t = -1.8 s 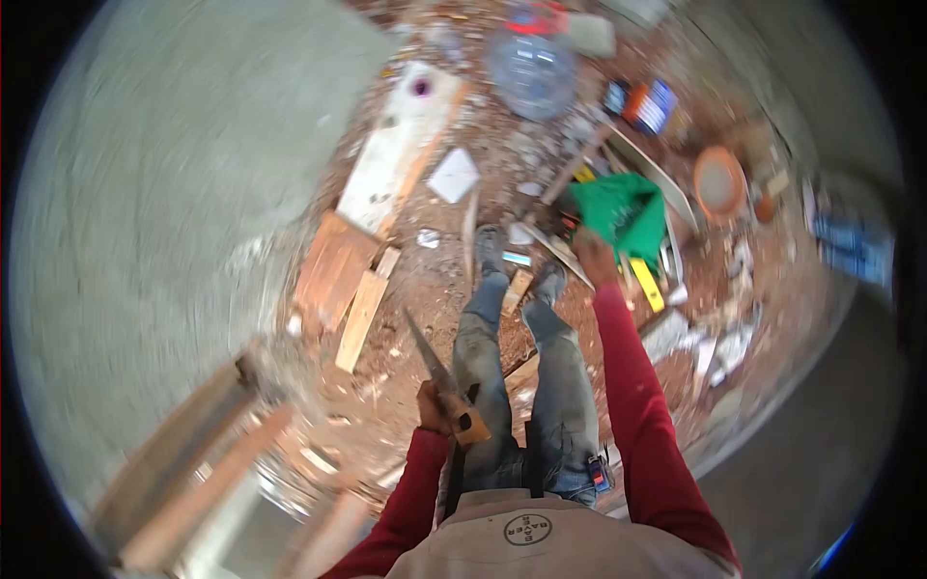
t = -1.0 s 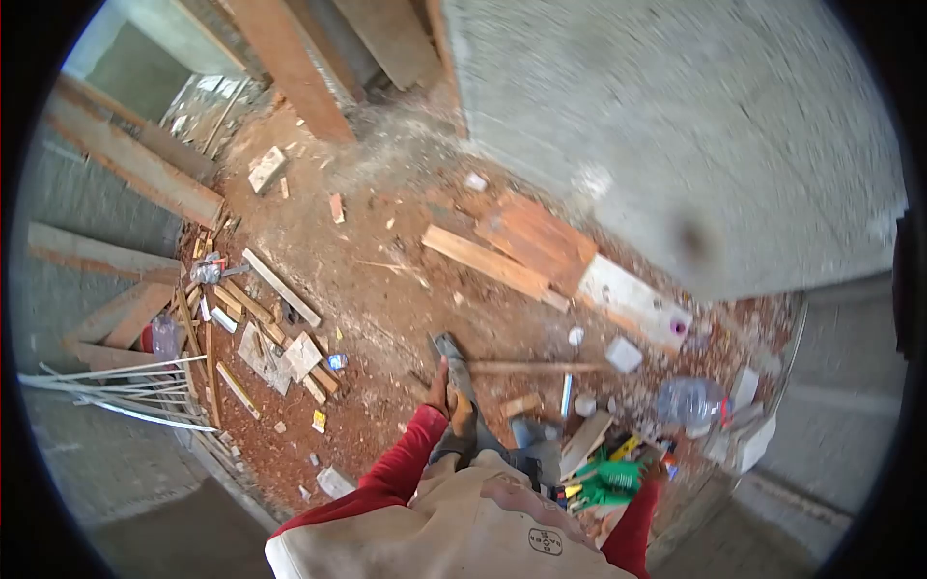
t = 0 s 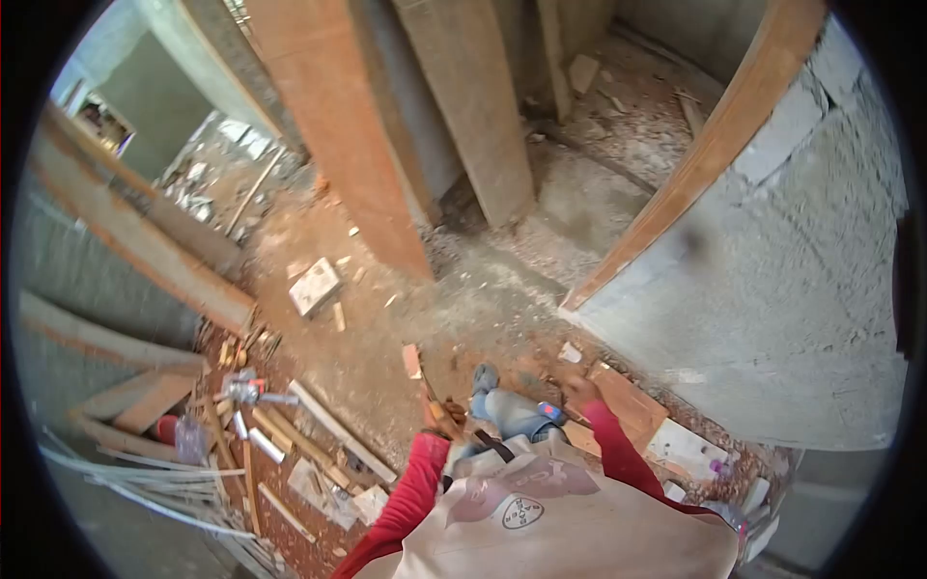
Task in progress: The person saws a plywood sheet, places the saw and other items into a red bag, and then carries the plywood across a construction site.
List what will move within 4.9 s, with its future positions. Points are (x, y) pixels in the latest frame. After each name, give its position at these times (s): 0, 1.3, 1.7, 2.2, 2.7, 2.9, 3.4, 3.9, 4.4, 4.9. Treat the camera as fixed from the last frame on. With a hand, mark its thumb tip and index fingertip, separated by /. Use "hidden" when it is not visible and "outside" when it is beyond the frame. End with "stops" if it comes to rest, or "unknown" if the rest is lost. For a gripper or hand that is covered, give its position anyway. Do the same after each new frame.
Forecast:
hand saw with wooden handle: (440, 414) hidden (754, 49) (805, 78) (828, 71) (816, 83) (817, 90) (824, 76) (821, 84) (820, 95)
dark purple jacket: hidden hidden hidden hidden hidden (859, 105) (855, 141) (858, 125) (835, 145) (816, 147)
red tote bag: hidden (853, 258) (853, 258) (853, 258) (853, 258) (853, 258) (840, 262) (831, 193) (734, 177) (726, 180)
brown leather shoulder bag: hidden (817, 92) (817, 92) (811, 87) hidden (815, 71) (824, 120) (828, 103) (838, 142) (825, 146)
left hand: (423, 392)/(448, 398) (771, 102)/(766, 109) (827, 101)/(828, 111) (830, 93)/(846, 104) unknown
right hand: (560, 392)/(561, 380) (671, 10)/(661, 16) (808, 28)/(810, 33) unknown

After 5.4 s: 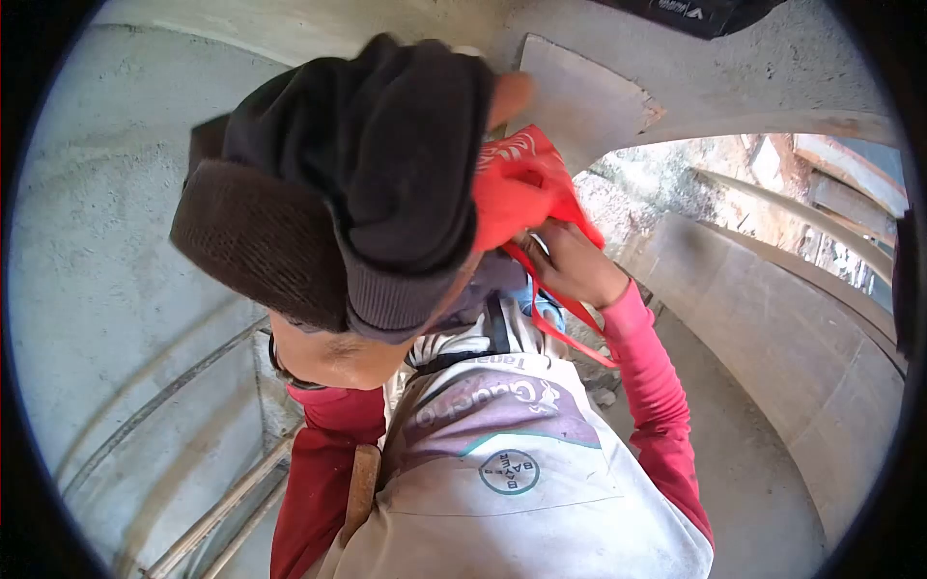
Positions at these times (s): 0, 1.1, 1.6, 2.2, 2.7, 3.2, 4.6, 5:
hand saw with wooden handle: (362, 489) (441, 402) (442, 364) (436, 361) (507, 373) (536, 356) (590, 342) (567, 355)
dark purple jacket: (384, 166) (452, 295) (451, 284) (456, 299) (504, 297) (528, 279) (591, 265) (578, 276)
red tote bag: (524, 195) (484, 230) (480, 238) (501, 262) (518, 246) (517, 243) (556, 246) (573, 252)
brown leather shoulder bag: (261, 239) (406, 230) (407, 254) (451, 243) (487, 234) (506, 217) hidden hidden
pink cloth: hidden (533, 232) (515, 251) (539, 274) (541, 261) (555, 269) (583, 264) (585, 283)
left hand: (448, 204)/(431, 163) (361, 434)/(276, 160) (383, 376)/(350, 233) (382, 394)/(387, 314) (476, 396)/(457, 285) (502, 397)/(534, 254) (572, 386)/(599, 227) (554, 372)/(550, 289)
right hand: (527, 242)/(524, 234) (556, 281)/(550, 260) (522, 262)/(516, 228) (536, 261)/(524, 231) (544, 242)/(536, 223) (524, 209)/(534, 183) (558, 234)/(554, 192) (565, 249)/(563, 212)

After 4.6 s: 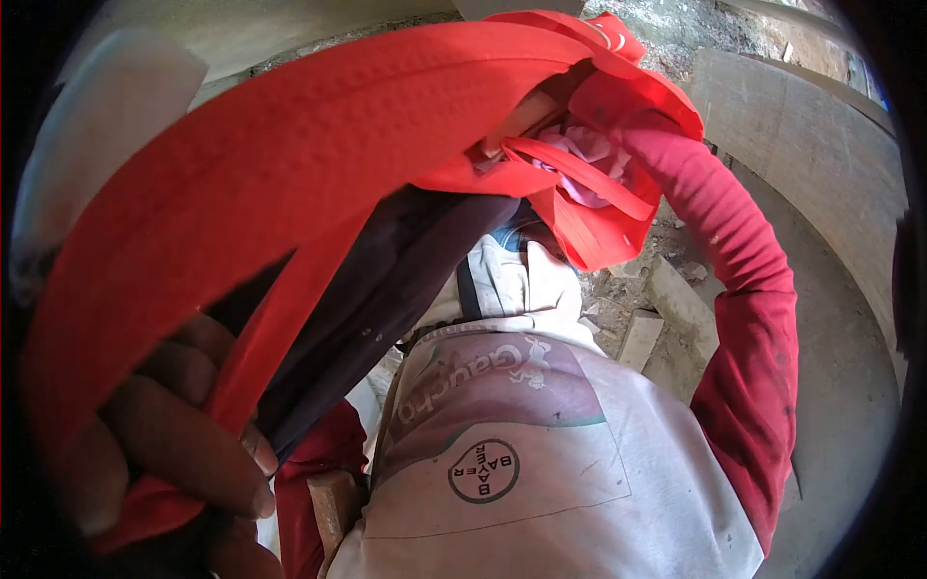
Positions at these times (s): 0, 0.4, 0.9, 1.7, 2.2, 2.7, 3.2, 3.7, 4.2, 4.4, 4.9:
hand saw with wooden handle: (335, 507) (334, 501) (362, 507) (382, 508) outside (283, 539) (229, 518) outside (274, 577) (276, 547) (285, 533)
dark purple jacket: (369, 304) (365, 329) (380, 302) (398, 299) (255, 461) (202, 383) (122, 386) hidden hidden (130, 483) (132, 423)
red tote bag: (550, 138) (572, 139) (523, 129) (542, 137) (484, 131) (330, 234) (278, 212) outside (239, 556) outside hidden
brown leather shoulder bag: hidden hidden (351, 186) (375, 163) (236, 385) (181, 334) (154, 302) hidden (191, 559) (157, 503) (215, 461)
pink cloth: (579, 159) (588, 191) (558, 152) (534, 114) (502, 156) (264, 374) (187, 346) (173, 530) outside hidden hidden
left hand: (282, 569)/(117, 419) (274, 542)/(212, 453) (295, 530)/(233, 407) (235, 553)/(46, 342) (195, 546)/(72, 334) (136, 398)/(109, 311) (166, 436)/(126, 324) unknown
right hand: (523, 132)/(497, 76) (536, 152)/(517, 98) (579, 164)/(574, 155) (544, 152)/(550, 143) (642, 169)/(642, 154) (801, 428)/(815, 272) (778, 551)/(786, 570) unknown

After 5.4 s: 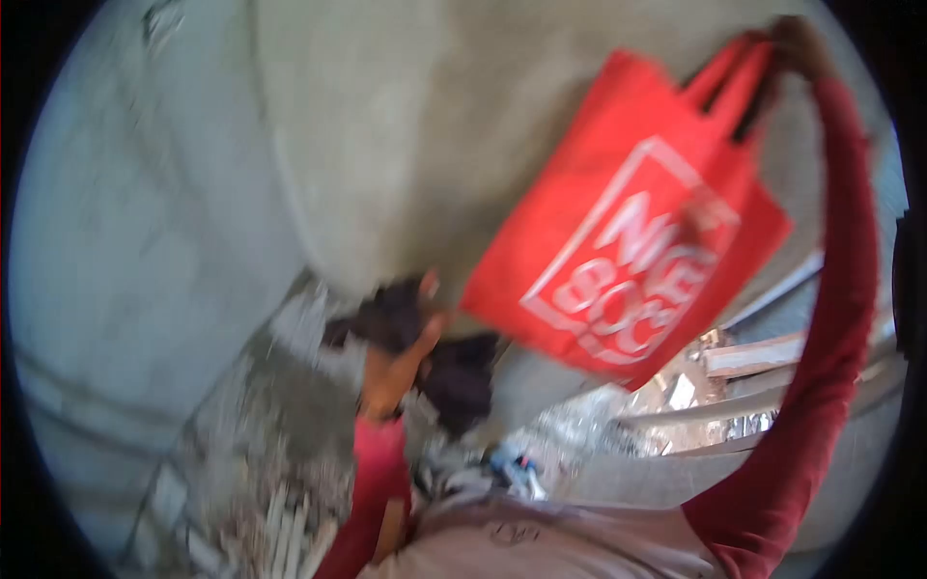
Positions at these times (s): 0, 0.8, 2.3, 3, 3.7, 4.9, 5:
hand saw with wooden handle: (391, 528) (441, 565) (606, 509) (633, 491) (492, 440) (734, 491) (745, 491)
dark purple jacket: (413, 340) (400, 362) (753, 257) (777, 241) (684, 188) (750, 301) (750, 301)
brown leather shoulder bag: (461, 388) (430, 409) (643, 367) (636, 378) stops
left hand: (436, 321)/(426, 286) (448, 345)/(426, 312) (795, 52)/(759, 11) (797, 98)/(781, 73) (658, 22)/(668, 14) (809, 509)/(824, 494) (818, 484)/(831, 470)
right hand: (764, 42)/(765, 37) (774, 67)/(779, 61) (828, 76)/(827, 82) (846, 100)/(838, 99) (770, 55)/(765, 51) (736, 511)/(726, 496) (744, 498)/(742, 479)

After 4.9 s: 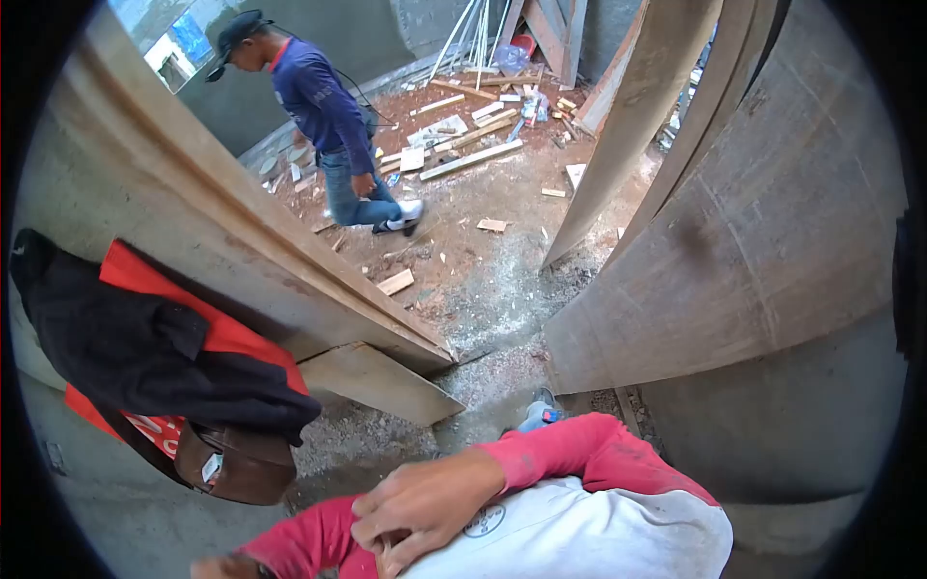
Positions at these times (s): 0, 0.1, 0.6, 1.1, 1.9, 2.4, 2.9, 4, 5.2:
hand saw with wooden handle: (392, 542) (420, 539) (469, 273) (429, 92) (475, 69) (501, 52) (502, 31) (544, 30) (554, 48)
long cement-stained plywood plank: (611, 80) (611, 80) (611, 80) (611, 80) (611, 80) (611, 80) (611, 80) (631, 32) (593, 32)
left hand: outside outside (404, 81)/(433, 76) (366, 18)/(380, 22) (451, 84)/(457, 92) (477, 61)/(484, 64) (495, 21)/(496, 25) (526, 17)/(526, 21) (532, 41)/(533, 47)
right hand: (424, 568)/(406, 539) (446, 539)/(424, 505) (486, 276)/(463, 272) (434, 83)/(433, 92) (490, 42)/(488, 43) (523, 34)/(523, 36) (622, 0)/(623, 4) outside outside

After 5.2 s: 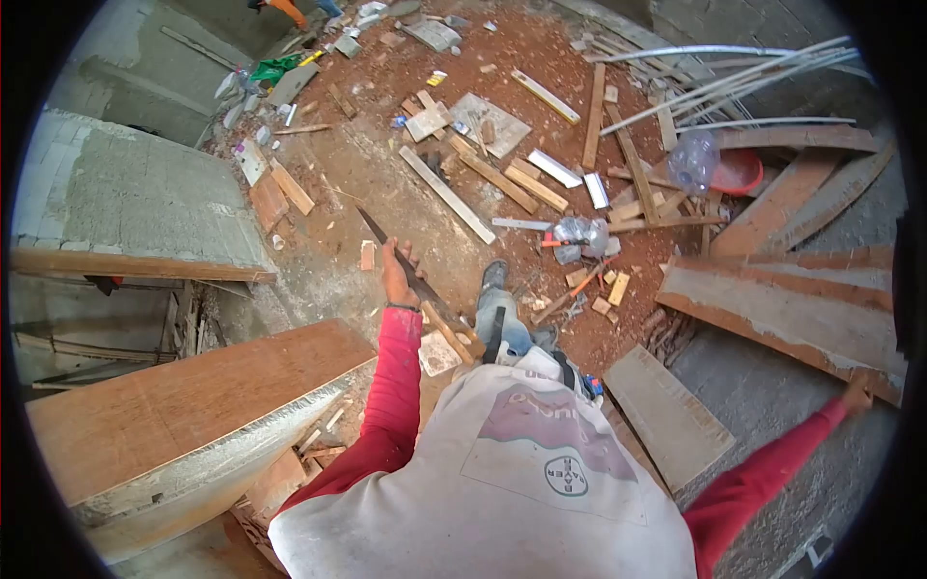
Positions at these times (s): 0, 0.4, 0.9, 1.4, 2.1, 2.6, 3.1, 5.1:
hand saw with wooden handle: (423, 289) (491, 286) (564, 293) (607, 271) hidden hidden hidden hidden
left hand: (390, 239)/(398, 242) (462, 223)/(466, 228) (514, 267)/(499, 269) (430, 341)/(428, 346) (441, 317)/(439, 321) (372, 311)/(374, 310) (334, 369)/(339, 369) (268, 406)/(280, 406)
right hand: (863, 370)/(862, 383) (579, 324)/(576, 316) (584, 331)/(585, 329) (604, 300)/(613, 294) (582, 374)/(586, 376) (532, 241)/(536, 245) (564, 153)/(567, 153) (276, 232)/(281, 231)

